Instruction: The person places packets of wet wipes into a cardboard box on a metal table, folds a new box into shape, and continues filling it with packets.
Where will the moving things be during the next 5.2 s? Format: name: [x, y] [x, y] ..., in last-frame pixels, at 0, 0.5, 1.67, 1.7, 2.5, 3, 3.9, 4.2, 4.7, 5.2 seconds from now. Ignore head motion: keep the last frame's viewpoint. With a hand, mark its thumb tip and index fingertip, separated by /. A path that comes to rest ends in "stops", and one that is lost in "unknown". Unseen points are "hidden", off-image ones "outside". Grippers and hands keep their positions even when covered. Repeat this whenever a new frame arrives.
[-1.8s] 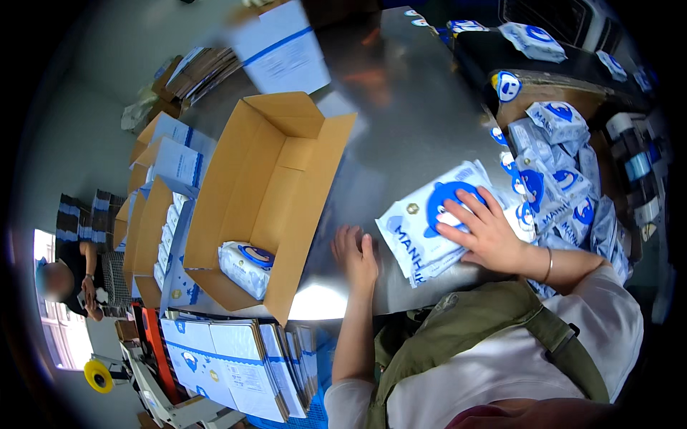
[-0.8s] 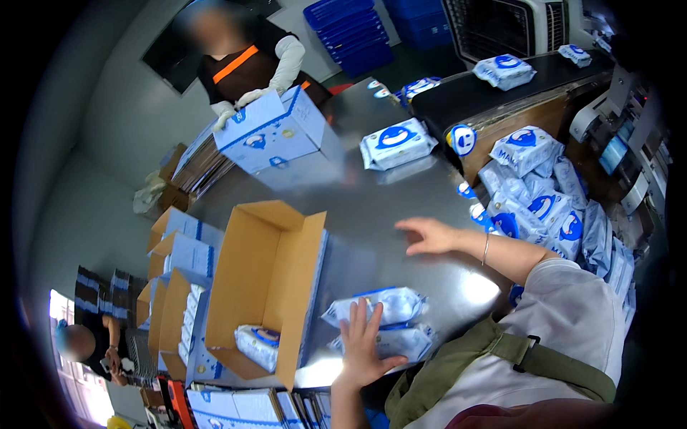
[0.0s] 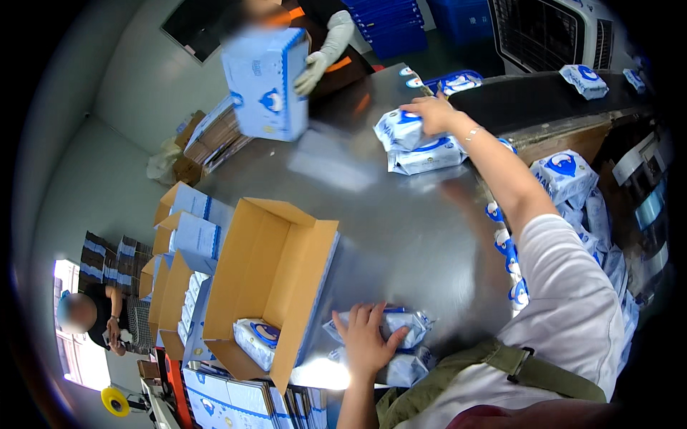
blue printed cardboard box: [270, 290] [270, 290] [270, 290] [270, 290] [260, 297] [231, 323] [203, 310] stops
blue printed cardboard box: [228, 402] [228, 402] [228, 402] [228, 402] [228, 402] [228, 402] [228, 402] outside hidden [308, 302]
pair of wet wipe packets: [389, 343] [398, 349] [351, 312] [341, 309] [195, 303] [195, 303] [195, 303] [195, 303] [195, 303] hidden
wet wipe packet: [427, 157] [402, 286] [369, 274] [365, 264] [200, 276] [200, 276] [200, 276] [200, 276] [200, 276] hidden
wet wipe packet: [410, 127] [399, 251] [382, 246] [376, 230] [201, 261] [201, 261] [201, 261] [201, 261] [201, 261] hidden
left hand: [407, 328]/[383, 307] [419, 344]/[399, 319] [354, 393]/[326, 378] [343, 395]/[313, 377] [292, 346]/[286, 333] [236, 373]/[234, 373] [221, 372]/[195, 371] outside outside [397, 403]/[381, 402]
right hand: [431, 134]/[404, 110] [442, 268]/[411, 230] [431, 231]/[406, 192] [429, 221]/[404, 177] [347, 246]/[329, 218] [288, 299]/[277, 263] [334, 348]/[310, 329] [332, 340]/[308, 326] [327, 327]/[312, 313] [289, 254]/[292, 241]

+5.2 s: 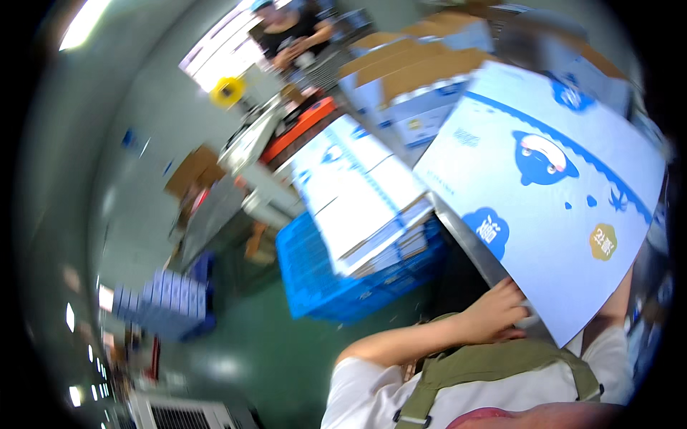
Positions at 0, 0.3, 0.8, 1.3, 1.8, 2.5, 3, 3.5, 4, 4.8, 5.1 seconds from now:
blue printed cardboard box: [542, 193] [564, 197] [584, 199] [598, 214] [571, 215] [535, 166] [531, 167] [552, 165] [512, 152] [525, 151] [525, 151]
wet wipe packet: hidden hidden hidden hidden hidden hidden [638, 253] [561, 161] [474, 170] stops
left hand: [520, 325]/[523, 310] [435, 137]/[401, 107] [542, 173]/[533, 121] [546, 270]/[549, 249] [558, 260]/[564, 243] [467, 140]/[463, 133] [476, 141]/[465, 135] [483, 127]/[475, 128] [444, 124]/[439, 125] [537, 258]/[539, 231] [540, 255]/[540, 232]
right hand: [618, 162]/[617, 159] [607, 232]/[617, 246] [642, 174]/[649, 162] [627, 311]/[655, 267] [595, 247]/[591, 222] [607, 216]/[608, 184] [618, 278]/[630, 250] [557, 174]/[553, 169] [575, 294]/[592, 272] unknown

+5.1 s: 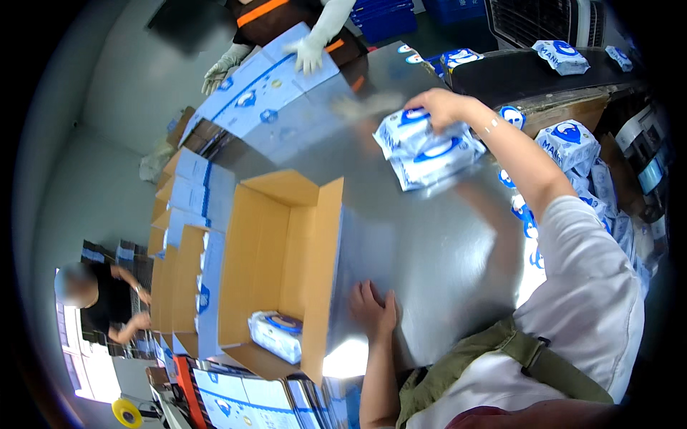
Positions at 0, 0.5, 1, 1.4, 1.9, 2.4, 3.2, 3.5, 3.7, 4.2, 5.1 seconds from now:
blue printed cardboard box: [281, 270] [281, 270] [281, 270] [281, 270] [281, 270] [281, 270] [281, 270] [281, 270] [281, 270] [281, 275] [258, 324]
wet wipe packet: [437, 161] [424, 345] [419, 330] [420, 320] [419, 317] [417, 319] [390, 329] [401, 363] [386, 356] [274, 297] [231, 313]
wet wipe packet: [413, 129] [413, 309] [411, 309] [411, 284] [401, 274] [395, 284] [396, 289] [414, 315] [412, 302] [279, 269] [251, 315]
wet wipe packet: [560, 57] [560, 57] [560, 57] [560, 57] [560, 57] [455, 185] [392, 276] [417, 298] [422, 275] [279, 248] [274, 315]
wet wipe packet: [619, 58] [619, 58] [619, 58] [619, 58] [464, 62] [425, 157] [394, 227] [423, 252] [433, 220] [283, 219] [295, 321]
left hand: [390, 293]/[368, 283] [369, 292]/[354, 285] [406, 334]/[380, 283] [409, 338]/[387, 289] [403, 334]/[388, 289] [407, 333]/[392, 290] [384, 331]/[385, 323] [407, 347]/[393, 334] [412, 359]/[364, 347] [294, 305]/[272, 305] [290, 428]/outside
right hand: [440, 131]/[410, 111] [456, 264]/[418, 216] [397, 305]/[367, 256] [446, 183]/[430, 136] [486, 79]/[460, 47] [452, 158]/[420, 131] [401, 208]/[390, 197] [451, 221]/[424, 206] [478, 186]/[446, 161] [322, 208]/[315, 193] [325, 347]/[316, 299]

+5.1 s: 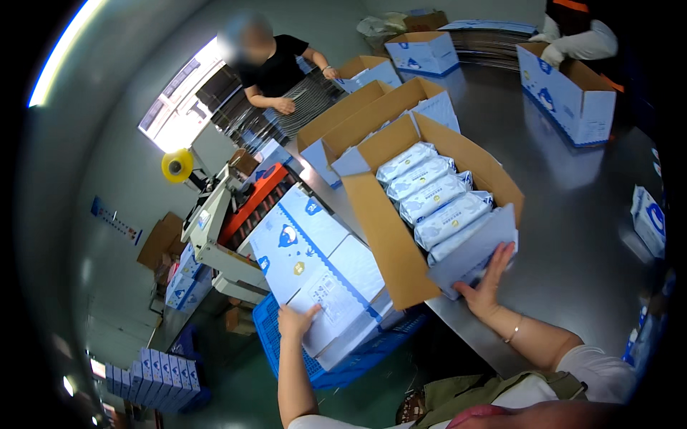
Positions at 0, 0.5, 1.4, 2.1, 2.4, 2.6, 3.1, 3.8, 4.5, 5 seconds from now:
blue printed cardboard box: [435, 209] [390, 132] stops
blue printed cardboard box: [317, 273] [318, 272] [554, 230] [578, 240] [613, 224] [623, 238] [561, 249] [524, 215] [507, 212] [517, 215]
left hand: [321, 308]/[286, 303] [297, 305]/[278, 311] [440, 227]/[400, 161] [499, 189]/[454, 164] [570, 319]/[568, 277] [600, 290]/[608, 249] [507, 225]/[498, 205] [445, 195]/[432, 191] [443, 201]/[427, 194] [453, 201]/[435, 194]
right hand: [455, 283]/[502, 243] [488, 263]/[488, 237] [590, 284]/[603, 284] [593, 284]/[606, 230] unknown

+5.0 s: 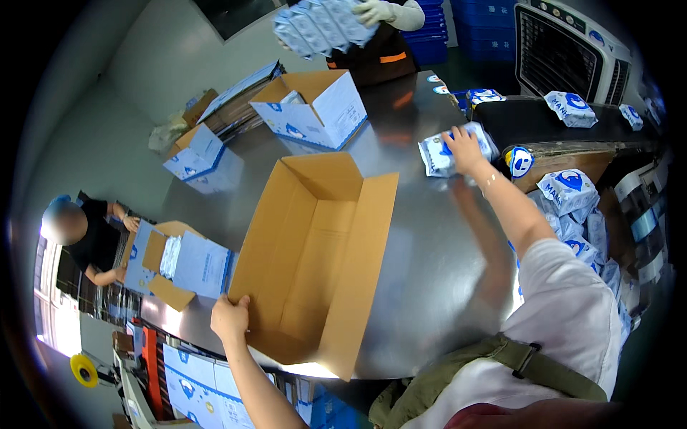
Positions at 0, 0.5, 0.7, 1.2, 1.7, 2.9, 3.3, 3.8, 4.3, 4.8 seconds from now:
blue printed cardboard box: [311, 260] [323, 251] [332, 243] [292, 267] [286, 266] stops
wet wipe packet: [456, 149] [407, 167] [286, 313] [264, 330] stops
wet wipe packet: [570, 108] [570, 108] [570, 108] [570, 108] [570, 108] [434, 293] [426, 319] [418, 336] [418, 335] [406, 339]
wet wipe packet: [631, 117] [631, 117] [631, 117] [631, 117] [631, 117] [416, 269] [405, 295] [421, 292] [409, 292] [396, 299]
wet wipe packet: hidden hidden hidden [510, 137] [510, 137] [510, 137] [510, 137] [510, 137] [510, 137] [449, 218]
wet wipe packet: hidden hidden hidden hidden [611, 133] [611, 133] [611, 133] [611, 133] [488, 99] [433, 186]
left hand: [246, 298]/[232, 302] [235, 284]/[234, 291] [224, 278]/[231, 289] [217, 299]/[211, 294] [404, 296]/[387, 280] [374, 302]/[374, 292] [407, 328]/[398, 286] [428, 312]/[399, 275] [427, 305]/[403, 281] [430, 301]/[407, 280]
right hand: [457, 160]/[445, 136] [442, 191]/[430, 147] [306, 296]/[309, 292] [441, 296]/[435, 270] [512, 156]/[496, 122] [448, 287]/[424, 233] [412, 309]/[384, 266] [478, 183]/[473, 144] [506, 116]/[488, 87] [451, 201]/[431, 160]

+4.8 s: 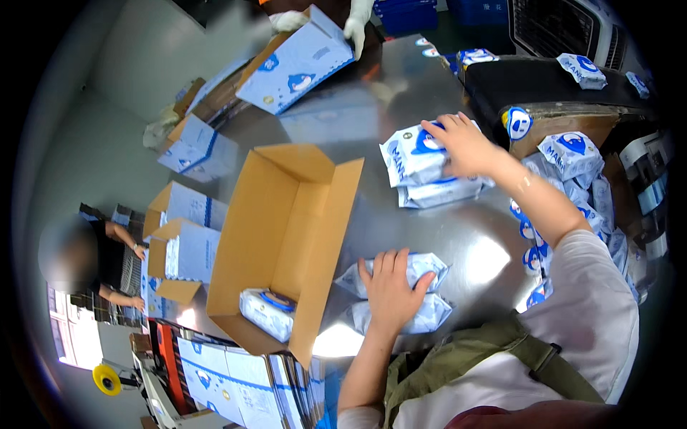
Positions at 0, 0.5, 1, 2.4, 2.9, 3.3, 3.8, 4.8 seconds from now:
blue printed cardboard box: [282, 249] [282, 249] [282, 249] [279, 295] [197, 262] [182, 264] stops
blue printed cardboard box: [225, 384] [225, 384] [225, 384] [225, 384] [244, 387] [222, 382] [315, 293] [332, 251]
wet wipe packet: [408, 314] [403, 322] [396, 340] [171, 273] [171, 273] [171, 273] hidden hidden
wet wipe packet: [395, 273] [413, 284] [420, 300] [177, 274] [177, 274] [177, 274] hidden hidden
wet wipe packet: [440, 189] [439, 217] [421, 297] [180, 279] [180, 279] [180, 279] hidden hidden
wet wipe packet: [424, 152] [442, 168] [442, 234] [352, 269] [352, 269] hidden hidden hidden
left hand: [431, 274]/[406, 252] [378, 342]/[353, 331] [399, 343]/[381, 328] [241, 363]/[217, 359] [267, 419]/outside [234, 425]/[237, 428] [409, 366]/[398, 352] [275, 278]/[226, 262]
right hand: [449, 167]/[424, 125] [447, 182]/[428, 150] [467, 213]/[435, 190] [381, 319]/[379, 259] [263, 272]/[253, 252] [336, 301]/[320, 287] [370, 151]/[367, 178] [347, 205]/[347, 175]

